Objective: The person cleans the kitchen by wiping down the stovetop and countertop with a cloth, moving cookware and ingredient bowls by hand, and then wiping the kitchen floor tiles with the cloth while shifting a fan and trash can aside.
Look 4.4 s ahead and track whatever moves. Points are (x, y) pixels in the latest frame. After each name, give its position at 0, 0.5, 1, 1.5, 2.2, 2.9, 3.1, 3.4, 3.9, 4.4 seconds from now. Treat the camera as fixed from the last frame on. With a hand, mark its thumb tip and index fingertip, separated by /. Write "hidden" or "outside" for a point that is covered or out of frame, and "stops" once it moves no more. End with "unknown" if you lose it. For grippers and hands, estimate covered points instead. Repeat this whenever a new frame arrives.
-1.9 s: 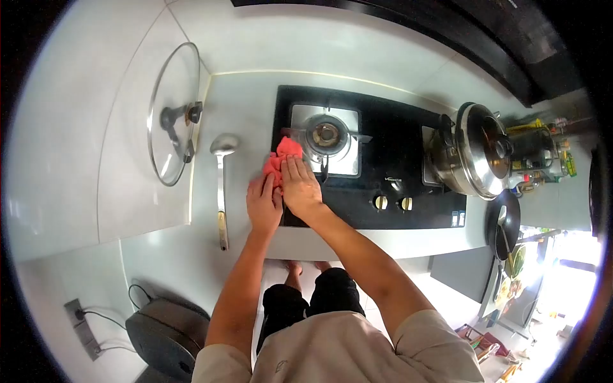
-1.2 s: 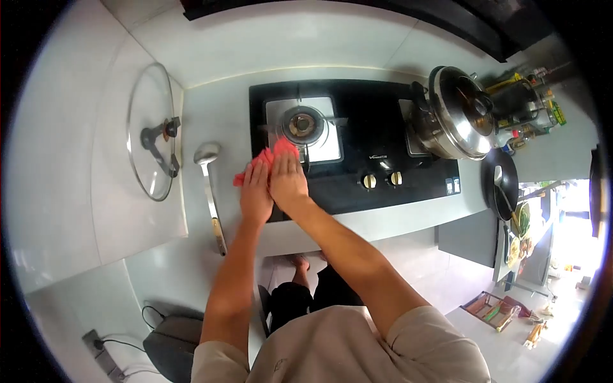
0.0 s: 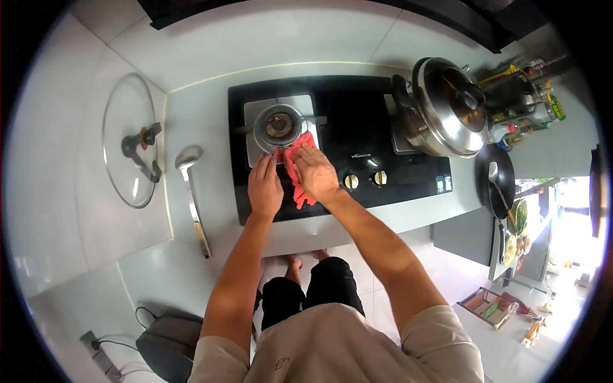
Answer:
red cleaning cloth: (299, 169) (305, 167) (308, 170) (305, 180) (317, 181) (330, 116) (335, 129) (337, 128) (314, 102) (326, 105)
left hand: (273, 173)/(273, 157) (276, 174)/(276, 157) (275, 175)/(276, 158) (275, 176)/(276, 158) (275, 177)/(277, 158) (275, 176)/(276, 159) (276, 173)/(277, 156) (268, 166)/(264, 149) (267, 148)/(257, 133) (267, 148)/(257, 132)
right hand: (295, 167)/(295, 156) (299, 168)/(305, 140) (297, 158)/(308, 138) (299, 178)/(300, 156) (308, 167)/(328, 149) (325, 108)/(313, 95) (331, 118)/(318, 105) (333, 119)/(321, 106) (303, 94)/(291, 92) (321, 95)/(308, 92)

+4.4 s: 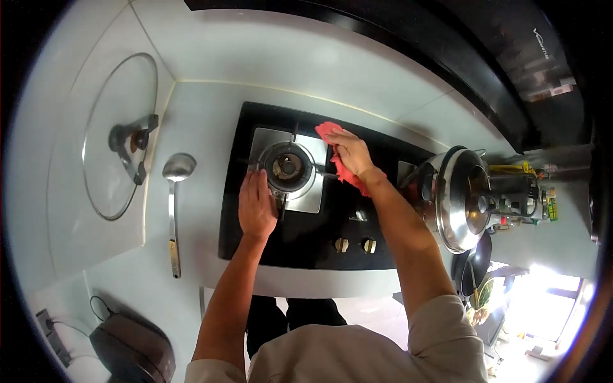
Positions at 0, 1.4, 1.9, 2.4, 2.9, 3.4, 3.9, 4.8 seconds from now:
red cleaning cloth: (341, 158) (322, 213) (341, 278) (349, 271) (367, 276) (380, 249) (384, 268) (317, 276)
left hand: (268, 190)/(263, 170) (251, 234)/(251, 216) (293, 270)/(305, 256) (312, 272)/(323, 258) (324, 270)/(334, 257) unknown
right hand: (339, 145)/(327, 138) (313, 208)/(332, 192) (335, 274)/(340, 259) (345, 258)/(366, 242) (373, 265)/(372, 252) (375, 241)/(363, 237) (376, 263)/(382, 250) (285, 270)/(291, 249)

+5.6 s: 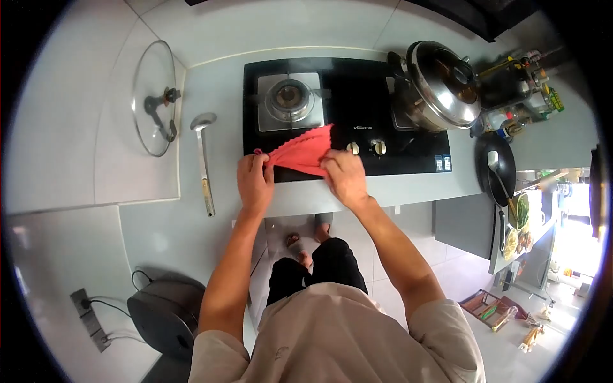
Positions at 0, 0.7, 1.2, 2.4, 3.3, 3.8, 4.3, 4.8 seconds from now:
red cleaning cloth: (302, 153) (281, 151) (297, 188) (376, 179) (382, 185) stops
steel steamer pot with lid: (438, 86) (438, 86) (438, 86) (438, 86) (436, 85) (369, 61) (287, 67) (288, 71)
left hand: (268, 167)/(266, 156) (279, 167)/(280, 150) (299, 214)/(300, 196) (392, 202)/(397, 185) (383, 65)/(375, 62) (281, 59)/(279, 57) (202, 83)/(204, 79) (204, 94)/(188, 87)
right hand: (327, 174)/(324, 165) (289, 166)/(286, 147) (317, 206)/(309, 192) (406, 191)/(404, 181) (479, 98)/(476, 99) (435, 63)/(432, 63) (365, 56)/(363, 55) (375, 77)/(375, 74)

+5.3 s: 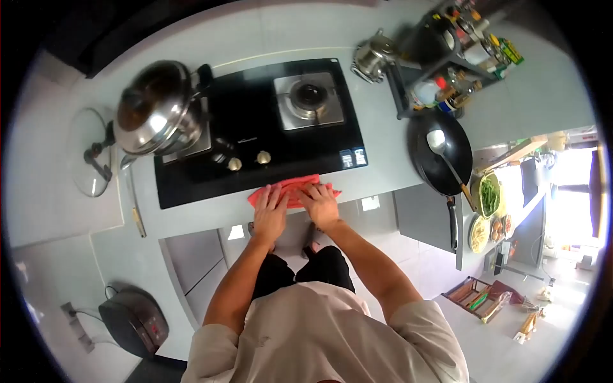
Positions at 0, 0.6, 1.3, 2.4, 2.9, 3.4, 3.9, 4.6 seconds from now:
red cleaning cloth: (292, 192) (327, 155) (289, 124) (343, 109) (357, 160) (364, 110) (377, 167) (376, 176)
left hand: (282, 207)/(287, 190) (320, 172)/(318, 153) (289, 128)/(293, 115) (339, 122)/(339, 104) (348, 175)/(354, 160) (365, 128)/(362, 107) (372, 185)/(374, 166) (441, 213)/(439, 207)
right hand: (305, 201)/(299, 191) (333, 163)/(331, 148) (293, 132)/(297, 117) (347, 109)/(343, 98) (366, 166)/(361, 154) (365, 110)/(362, 102) (376, 174)/(376, 158) (445, 224)/(444, 225)

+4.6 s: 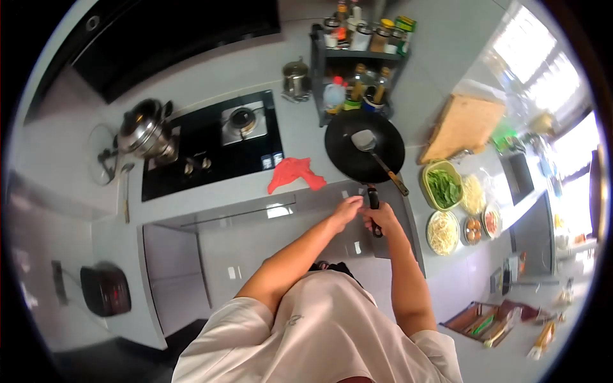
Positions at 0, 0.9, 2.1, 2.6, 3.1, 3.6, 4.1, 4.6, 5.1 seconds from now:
red cleaning cloth: (294, 173) (294, 173) (288, 172) (296, 167) (307, 158) (315, 160) (315, 145) (328, 121) (335, 137)
black wok with spatula: (364, 146) (273, 121) (234, 103) stops
left hand: (361, 200)/(364, 197) (277, 184)/(282, 176) (250, 177)/(252, 176) (278, 173)/(272, 172) (275, 150)/(273, 150) (293, 142)/(295, 139) (301, 141)/(302, 128) (306, 111)/(303, 105) (323, 122)/(322, 123)
right hand: (362, 209)/(365, 212) (278, 197)/(282, 195) (297, 173)/(297, 171) (302, 160)/(307, 159) (320, 139)/(326, 137) (327, 142)/(332, 141) (323, 141)/(326, 133) (345, 119)/(352, 113) (344, 118)/(344, 121)

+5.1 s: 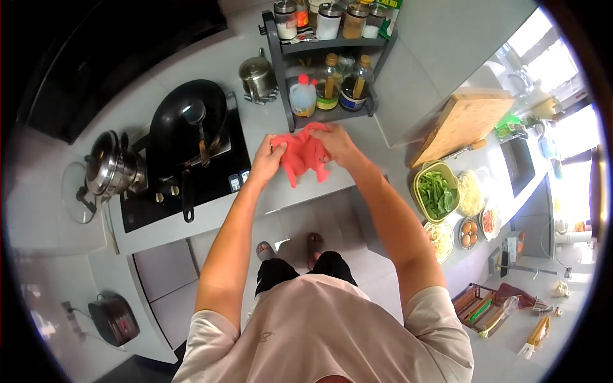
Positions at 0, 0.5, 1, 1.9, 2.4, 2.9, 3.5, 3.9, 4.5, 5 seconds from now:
red cleaning cloth: (304, 153) (301, 132) (301, 172) (286, 175) (271, 186) (216, 215) (153, 237) (143, 241) (259, 199) (338, 137)
left hand: (285, 142)/(285, 141) (265, 155)/(264, 146) (275, 187)/(271, 179) (249, 215)/(248, 204) (214, 224)/(210, 214) (173, 251)/(168, 241) (158, 271)/(150, 264) (152, 270)/(144, 262) (242, 213)/(240, 199) (307, 181)/(309, 167)
right hand: (311, 132)/(312, 134) (328, 143)/(329, 135) (326, 176)/(328, 167) (280, 177)/(284, 160) (262, 195)/(264, 177) (203, 220)/(213, 201) (148, 246)/(146, 229) (147, 250)/(137, 243) (248, 214)/(246, 196) (325, 141)/(331, 126)

